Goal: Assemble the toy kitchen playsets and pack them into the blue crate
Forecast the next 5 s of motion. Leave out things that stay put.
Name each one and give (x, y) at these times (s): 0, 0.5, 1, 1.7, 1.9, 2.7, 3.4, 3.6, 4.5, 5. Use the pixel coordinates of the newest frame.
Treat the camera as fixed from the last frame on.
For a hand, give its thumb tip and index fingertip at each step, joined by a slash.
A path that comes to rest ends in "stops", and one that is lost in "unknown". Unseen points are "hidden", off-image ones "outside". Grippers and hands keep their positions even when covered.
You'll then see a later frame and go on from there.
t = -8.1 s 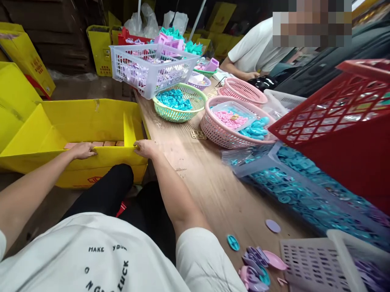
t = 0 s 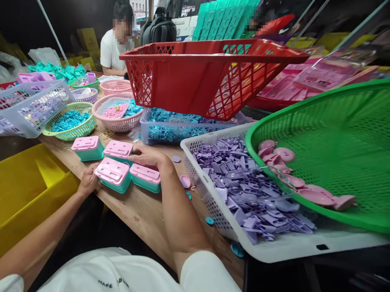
pink and teal toy playset: (88, 148) (88, 148) (88, 148) (93, 147) (99, 150) (96, 144) (80, 138) (78, 136) (68, 132) (68, 132)
pink and teal toy playset: (118, 152) (118, 152) (118, 152) (118, 152) (118, 152) (121, 143) (102, 143) (104, 139) stops
pink and teal toy playset: (146, 178) (146, 178) (146, 178) (146, 178) (146, 178) (146, 178) (146, 178) (149, 171) (141, 152) (117, 142)
left hand: (102, 167)/(103, 172) (101, 172)/(105, 172) (103, 172)/(105, 172) (99, 147)/(93, 139) (97, 155)/(106, 142) (101, 150)/(113, 135) (85, 141)/(102, 132) (87, 139)/(105, 128) (140, 158)/(156, 142) (114, 164)/(132, 149)

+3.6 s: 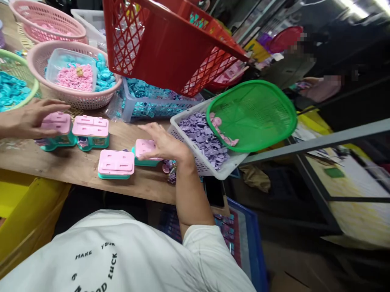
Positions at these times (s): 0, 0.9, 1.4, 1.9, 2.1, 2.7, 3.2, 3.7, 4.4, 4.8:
pink and teal toy playset: (56, 130) (69, 128) stops
pink and teal toy playset: (116, 165) (116, 165) (116, 165) (156, 155) (160, 149) (156, 138) (155, 136) (153, 140) (158, 138) (158, 138)
pink and teal toy playset: (147, 152) (137, 135) (137, 131) (137, 131) (135, 133) (134, 133) (129, 132) (126, 133) stops
handful of purple plastic parts: hidden hidden hidden hidden hidden hidden hidden hidden (175, 148) (182, 144)
left hand: (63, 131)/(70, 109) (137, 141)/(144, 121) (124, 156)/(132, 134) (141, 155)/(156, 144) (141, 140)/(147, 122) (135, 142)/(144, 125) (135, 140)/(142, 120) (136, 140)/(142, 122) (172, 159)/(177, 152) (193, 149)/(186, 147)
right hand: (136, 160)/(133, 128) (151, 147)/(150, 142) (129, 179)/(131, 145) (146, 173)/(164, 155) (154, 170)/(162, 151) (157, 151)/(157, 127) (152, 147)/(163, 124) (153, 148)/(163, 128) (166, 180)/(168, 173) (185, 177)/(184, 180)

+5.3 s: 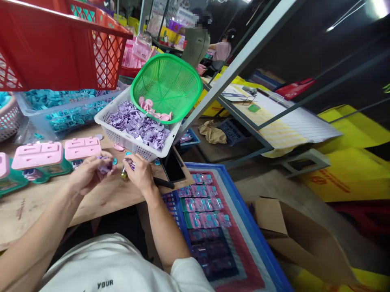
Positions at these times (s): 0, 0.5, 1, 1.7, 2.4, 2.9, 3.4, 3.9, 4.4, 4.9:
handful of purple plastic parts: (104, 165) (87, 163) (71, 135) (86, 140) (81, 136) (88, 143) (90, 165) (18, 166) (24, 149) (36, 150)
small purple plastic flap: hidden hidden hidden (103, 145) (93, 138) (97, 140) (94, 149) stops
small purple plastic flap: hidden hidden hidden hidden hidden hidden hidden (40, 161) (42, 146) (48, 146)
left hand: (113, 160)/(111, 159) (95, 151)/(98, 158) (84, 134)/(86, 130) (91, 145)/(90, 146) (88, 139)/(86, 144) (89, 142)/(91, 145) (93, 166)/(95, 154) (35, 157)/(48, 158) (42, 148)/(46, 147) (49, 150)/(53, 147)
right hand: (124, 159)/(122, 158) (118, 128)/(115, 125) (106, 120)/(108, 124) (92, 137)/(91, 145) (95, 140)/(94, 142) (95, 142)/(96, 144) unknown

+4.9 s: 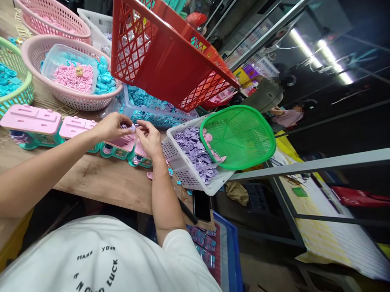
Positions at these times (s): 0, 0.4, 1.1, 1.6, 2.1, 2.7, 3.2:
handful of purple plastic parts: (124, 127) hidden hidden (89, 144) hidden hidden (52, 134)
small purple plastic flap: (133, 128) (133, 131) (128, 131) (129, 136) stops
small purple plastic flap: hidden hidden hidden hidden (78, 130) (93, 123) hidden
left hand: (133, 133)/(133, 130) (131, 131)/(129, 131) (130, 132)/(124, 132) (91, 122)/(95, 130) (78, 120)/(83, 133) (94, 127)/(87, 127) (35, 106)/(61, 120)
right hand: (135, 128)/(133, 123) (133, 131)/(130, 134) (132, 133)/(129, 132) (94, 140)/(87, 133) (81, 132)/(80, 133) (95, 124)/(95, 130) (51, 140)/(51, 131)

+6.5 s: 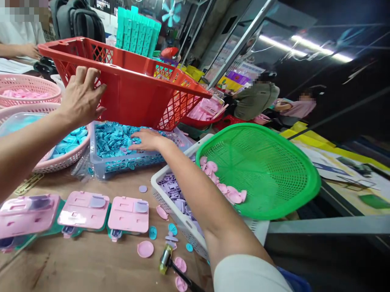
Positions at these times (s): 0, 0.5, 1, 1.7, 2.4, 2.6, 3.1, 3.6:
handful of blue plastic parts: hidden hidden hidden (109, 120) (110, 125) (108, 123) (100, 120) (100, 120)
left hand: (109, 106)/(106, 85) (120, 136)/(120, 140) (126, 130)/(118, 134) (117, 102)/(112, 121) (115, 113)/(111, 121) (106, 106)/(107, 118) (86, 98)/(102, 115) (87, 98)/(102, 115)
right hand: (126, 148)/(128, 138) (148, 144)/(146, 139) (143, 138)/(147, 141) (143, 148)/(137, 143) (144, 147)/(140, 140) (141, 148)/(136, 144) (110, 139)/(107, 132) (117, 146)/(117, 142)

